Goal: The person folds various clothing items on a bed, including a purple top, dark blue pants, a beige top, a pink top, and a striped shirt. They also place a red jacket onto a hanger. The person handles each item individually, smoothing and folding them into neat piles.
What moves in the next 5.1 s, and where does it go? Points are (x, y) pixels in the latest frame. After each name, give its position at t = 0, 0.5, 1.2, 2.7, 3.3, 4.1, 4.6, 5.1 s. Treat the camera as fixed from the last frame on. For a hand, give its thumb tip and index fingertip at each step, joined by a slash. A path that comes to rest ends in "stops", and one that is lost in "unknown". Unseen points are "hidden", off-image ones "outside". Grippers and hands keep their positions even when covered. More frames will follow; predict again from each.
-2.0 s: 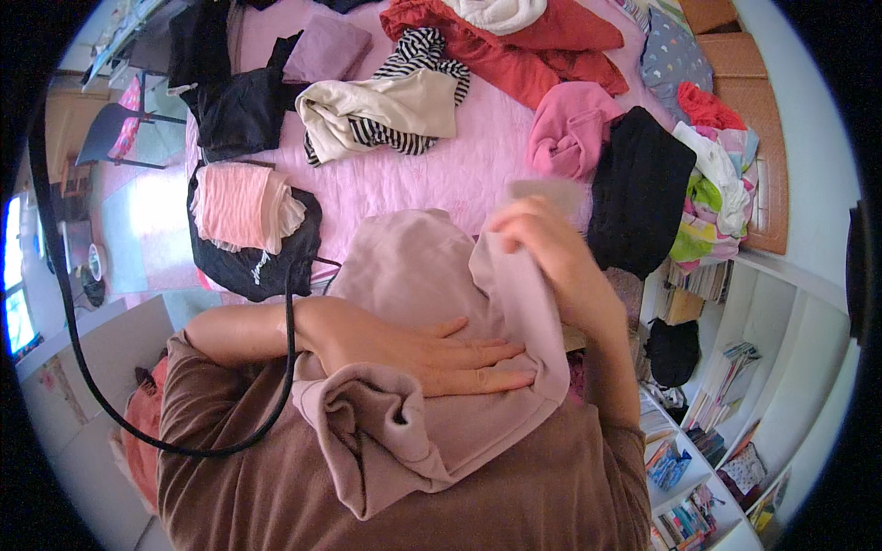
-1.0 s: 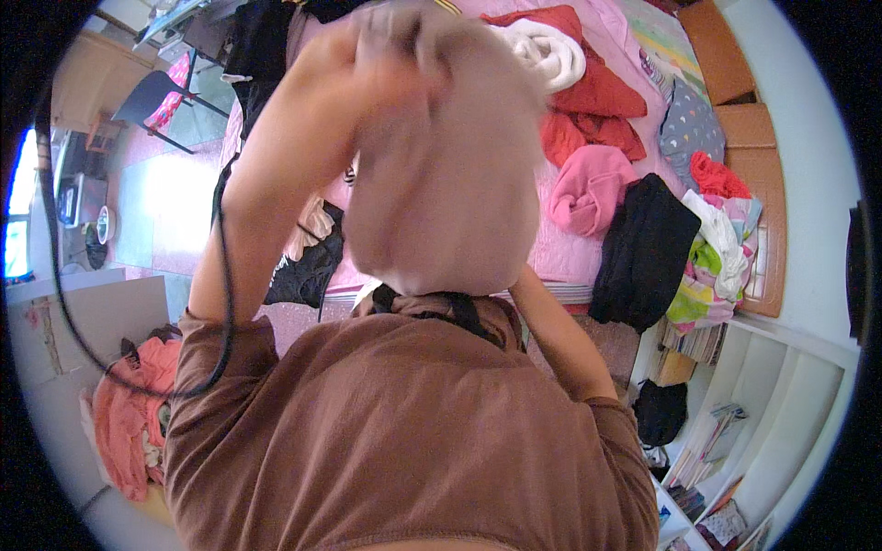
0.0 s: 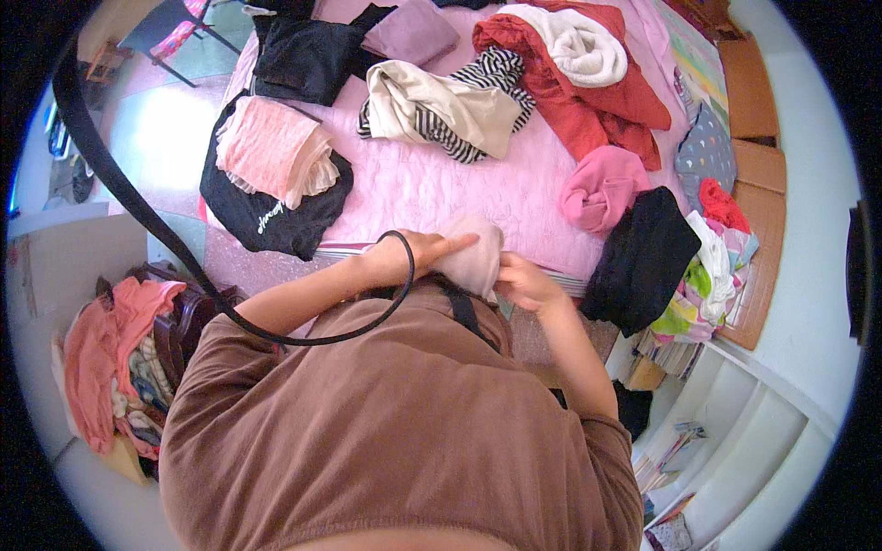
dusty pink-beige top: (471, 256) (461, 212) (414, 197) stops
cream pants: (441, 106) (441, 106) (439, 102) hidden (809, 99) hidden (811, 176) (819, 178)
left hand: (436, 261)/(472, 233) (422, 184)/(421, 167) (379, 229)/(377, 218) unknown
right hand: (486, 265)/(467, 253) (554, 274)/(547, 263) (489, 140)/(490, 144) unknown

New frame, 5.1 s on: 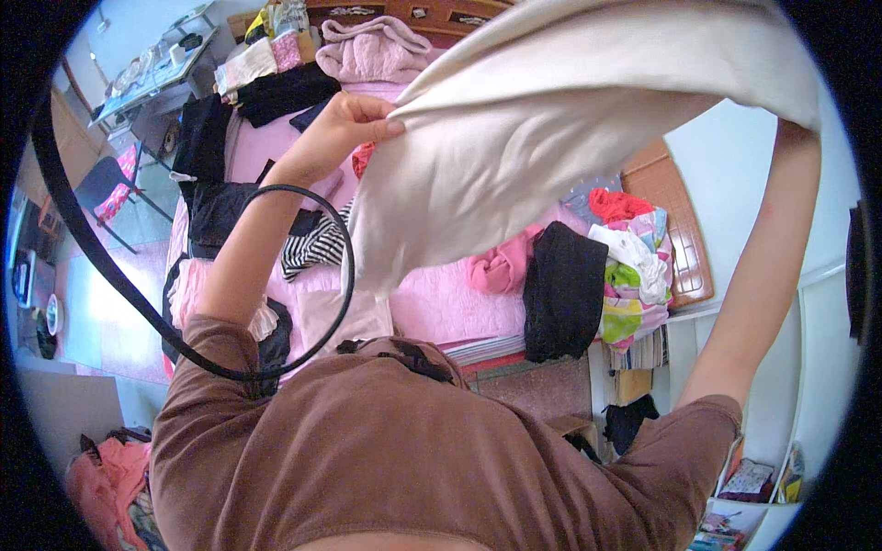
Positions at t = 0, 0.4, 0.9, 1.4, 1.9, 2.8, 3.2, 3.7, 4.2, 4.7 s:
cream pants: (544, 124) (594, 152) (437, 328) (461, 221) (453, 222) (357, 293) (356, 288) (400, 306) (401, 312) (413, 300)
left hand: (403, 127)/(407, 130) (388, 208)/(420, 199) (422, 314)/(436, 303) (489, 228)/(505, 202) (423, 203)/(432, 190) (296, 276)/(303, 271) (286, 275)/(296, 266) (407, 332)/(409, 327) (419, 354)/(423, 343) (372, 299)/(369, 287)

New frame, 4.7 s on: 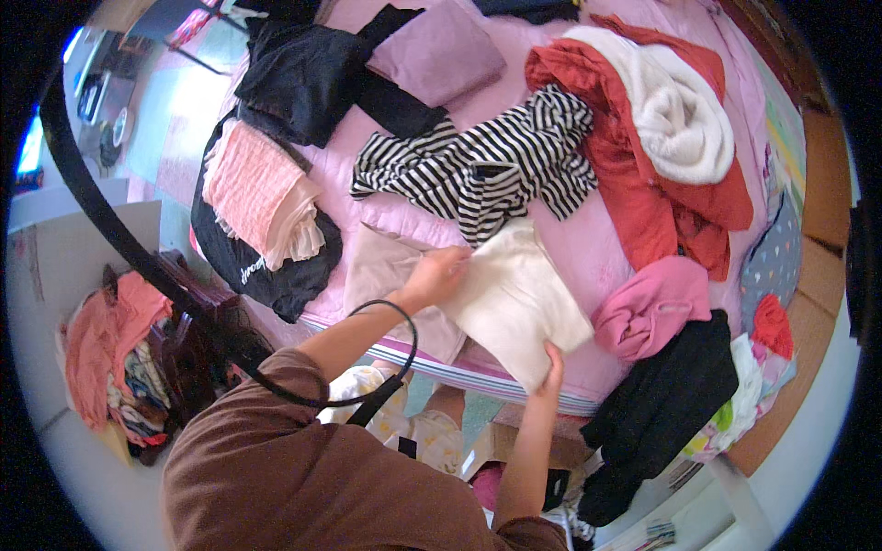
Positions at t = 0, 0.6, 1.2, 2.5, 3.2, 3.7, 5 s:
cream pants: (517, 303) (440, 19) (432, 63) stops
bright pink pants: (652, 307) (652, 307) (655, 302) (528, 461) hidden hidden hidden
left hand: (463, 274)/(468, 251) (406, 285)/(401, 223) (401, 282)/(395, 217) (461, 502)/(491, 474) unknown
right hand: (550, 342)/(540, 332) (507, 47)/(493, 39) (632, 312)/(663, 336) (569, 487)/(595, 434) unknown

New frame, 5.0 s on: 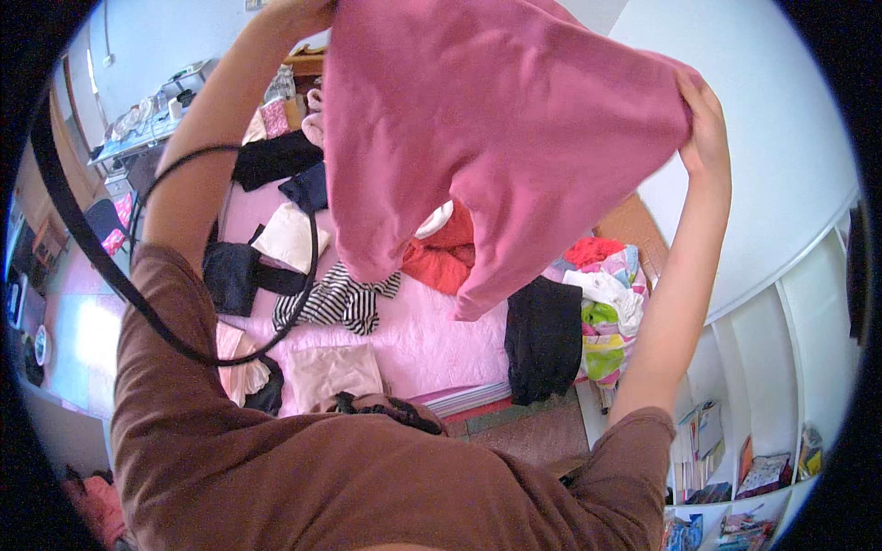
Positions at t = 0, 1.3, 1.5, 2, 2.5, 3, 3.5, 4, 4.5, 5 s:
bright pink pants: (489, 131) (510, 160) (519, 178) (519, 172) (441, 220) (389, 397) (441, 359) (372, 362) stops
left hand: outside (411, 205)/(447, 236) (427, 195)/(438, 178) (380, 175)/(376, 160) (392, 245)/(414, 246) (387, 394)/(402, 392) (432, 370)/(436, 369) (340, 392)/(332, 390) stops
right hand: (684, 75)/(672, 65) (622, 68)/(617, 49) (674, 111)/(669, 93) (687, 128)/(703, 105) unknown

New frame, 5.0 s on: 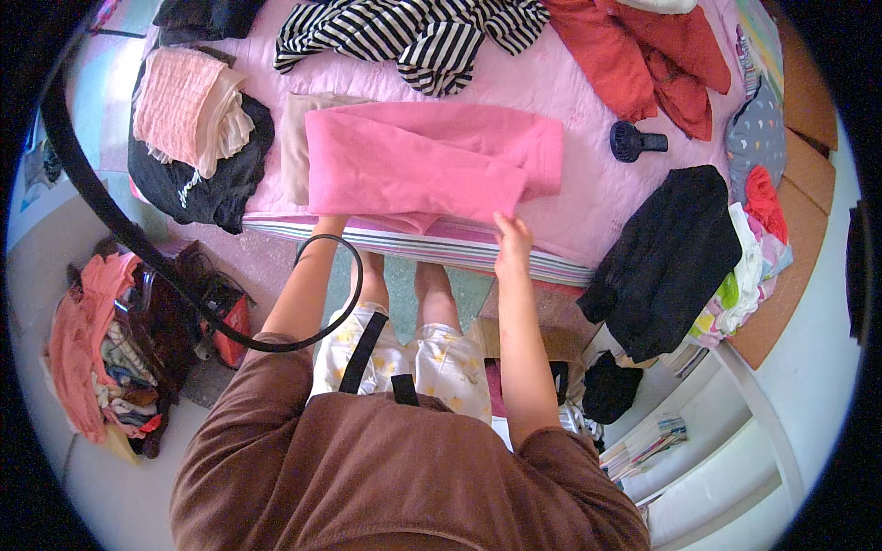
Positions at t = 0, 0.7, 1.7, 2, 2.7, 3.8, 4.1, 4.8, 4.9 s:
bright pink pants: (430, 163) (428, 152) (391, 147) (393, 153) (488, 166) (487, 160) (486, 160) (486, 158) (488, 165)
left hand: (363, 178)/(355, 164) (380, 183)/(374, 169) (262, 192)/(288, 159) (255, 193)/(264, 170) (524, 246)/(524, 229) (418, 130)/(405, 103) (414, 111)/(424, 102) (453, 178)/(437, 167) (465, 181)/(457, 169)
right hand: (501, 210)/(503, 205) (543, 168)/(560, 159) (477, 185)/(484, 158) (389, 162)/(410, 133) (513, 230)/(499, 213) (511, 174)/(534, 149) (437, 220)/(440, 226) (547, 175)/(555, 169) (554, 181)/(553, 177)

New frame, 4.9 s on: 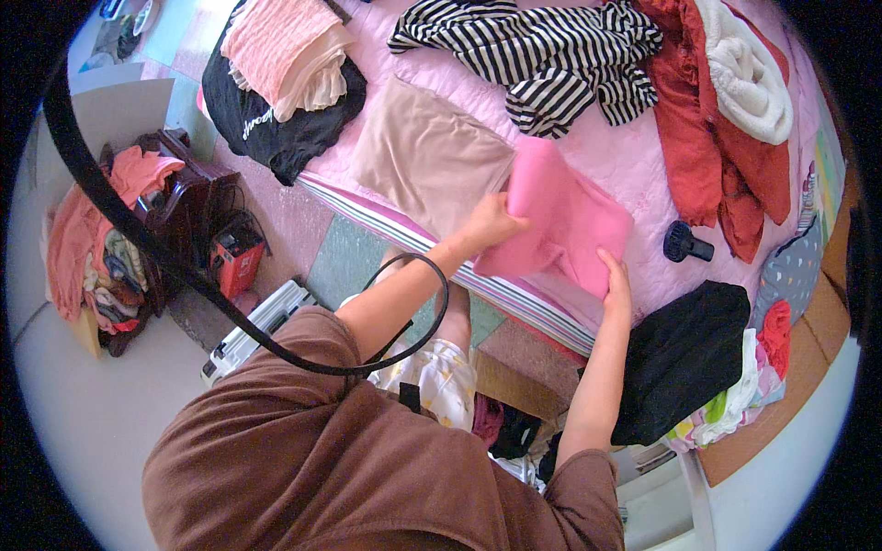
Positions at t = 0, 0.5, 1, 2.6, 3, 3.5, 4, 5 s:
bright pink pants: (554, 220) (510, 298) (422, 190) outside outside stops
red jacket with white fleece lining: (724, 117) (724, 117) (724, 117) (724, 117) (730, 68) hidden hidden (430, 499)
left hand: (529, 227)/(523, 212) (475, 293)/(486, 251) (359, 183)/(357, 149) (437, 135)/(403, 75) (431, 135)/(398, 75) (410, 97)/(408, 84) unknown
right hand: (602, 254)/(601, 248) (551, 353)/(554, 337) (474, 263)/(488, 234) outside (716, 88)/(745, 80) unknown

